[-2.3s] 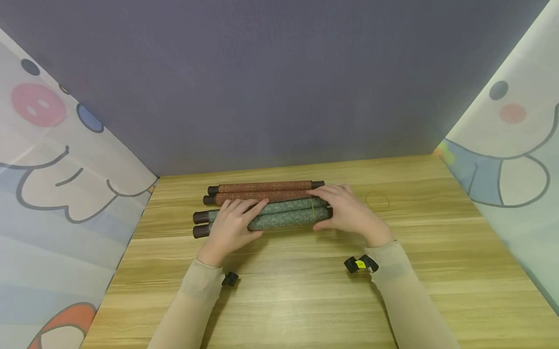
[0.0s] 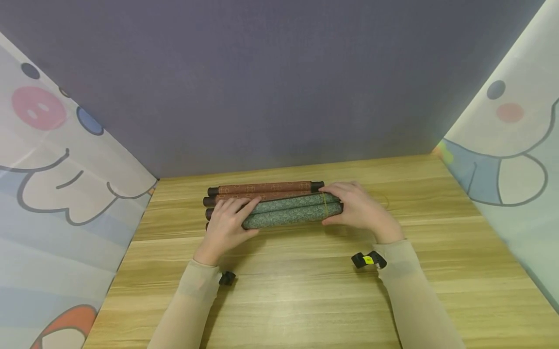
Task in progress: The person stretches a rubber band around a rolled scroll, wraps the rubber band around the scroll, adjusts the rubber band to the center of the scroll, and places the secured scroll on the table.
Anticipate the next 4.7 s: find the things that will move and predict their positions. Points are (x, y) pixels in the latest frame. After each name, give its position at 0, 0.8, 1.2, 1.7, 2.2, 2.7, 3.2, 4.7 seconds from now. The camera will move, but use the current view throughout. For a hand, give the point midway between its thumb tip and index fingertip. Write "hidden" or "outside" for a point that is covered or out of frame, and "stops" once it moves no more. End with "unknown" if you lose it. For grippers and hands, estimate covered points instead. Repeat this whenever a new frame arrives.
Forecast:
right hand: (323, 209) (308, 215) (311, 214) (315, 212) (320, 210) (319, 209) (318, 209) (309, 215)

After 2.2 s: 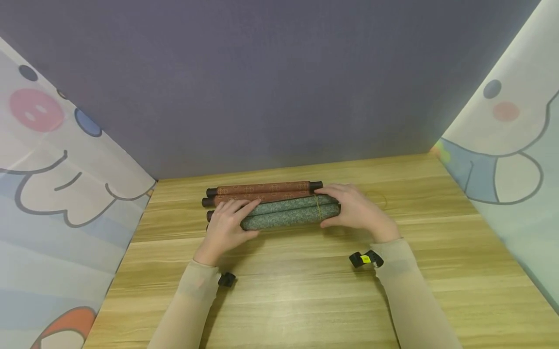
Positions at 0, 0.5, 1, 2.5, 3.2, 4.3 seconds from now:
right hand: (319, 210) (318, 209) (316, 209) (308, 215) (314, 212) (312, 211)

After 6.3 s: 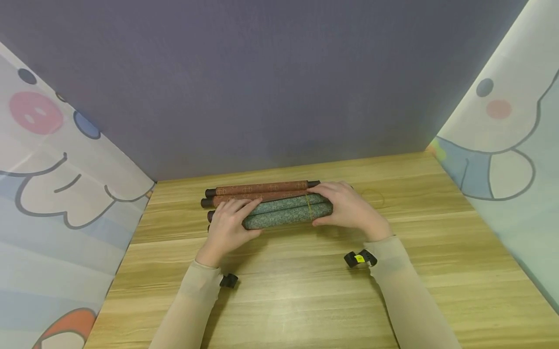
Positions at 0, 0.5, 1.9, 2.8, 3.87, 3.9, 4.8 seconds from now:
right hand: (311, 209) (309, 211) (293, 221) (303, 216) (304, 214) (304, 213) (300, 218)

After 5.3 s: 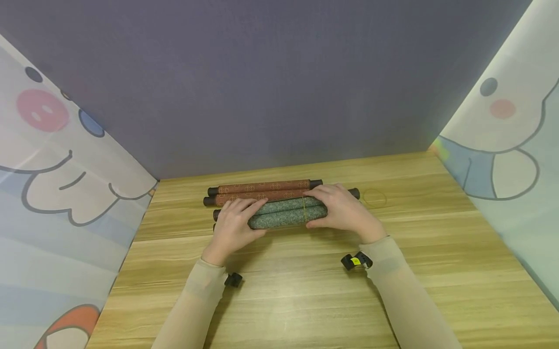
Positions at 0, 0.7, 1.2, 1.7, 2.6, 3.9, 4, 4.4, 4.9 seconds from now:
right hand: (305, 213) (304, 214) (299, 217) (296, 220) (303, 216) (297, 217) (293, 218) (291, 220) (298, 216)

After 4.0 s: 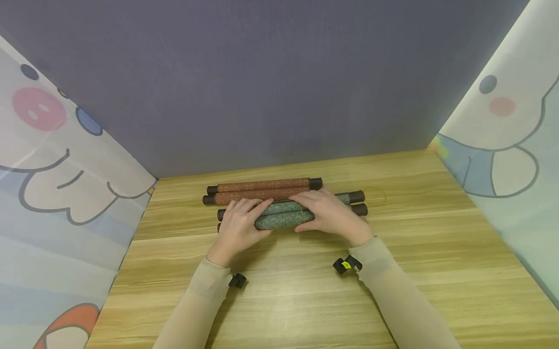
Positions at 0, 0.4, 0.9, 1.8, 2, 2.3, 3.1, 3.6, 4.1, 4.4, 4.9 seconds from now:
pair of green rolled scrolls: (292, 214) (292, 214) (291, 213) (293, 213) (293, 212) (296, 213) (295, 213) (293, 213) (293, 223) (284, 227) (283, 229)
thin yellow rubber band: (302, 213) (300, 213) (299, 211) (301, 211) (301, 211) (301, 213) (297, 212) (294, 212) (294, 223) (287, 227) (284, 229)
left hand: (271, 218) (271, 218) (270, 217) (271, 217) (272, 217) (274, 218) (274, 218) (271, 218) (272, 232) (265, 235) (263, 237)
right hand: (293, 217) (291, 219) (298, 214) (299, 214) (299, 214) (293, 217) (296, 215) (302, 215) (322, 215) (331, 219) (351, 208)

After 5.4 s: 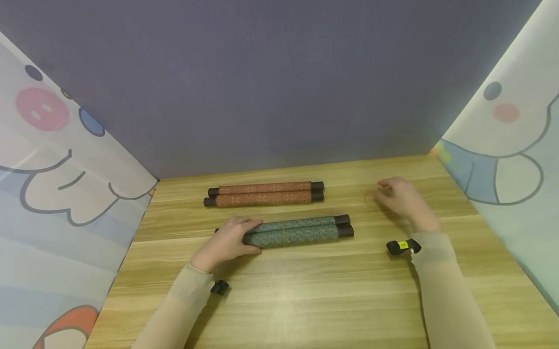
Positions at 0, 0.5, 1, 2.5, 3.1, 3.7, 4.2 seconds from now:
thin yellow rubber band: (376, 201) (376, 201) (375, 200) (373, 190) (362, 177) (371, 177) (370, 173)
left hand: (259, 240) (260, 239) (260, 240) (260, 238) (259, 239) (228, 199) (231, 196)
right hand: (380, 190) (384, 194) (386, 197) (382, 190) (370, 176) (381, 173) (376, 163)

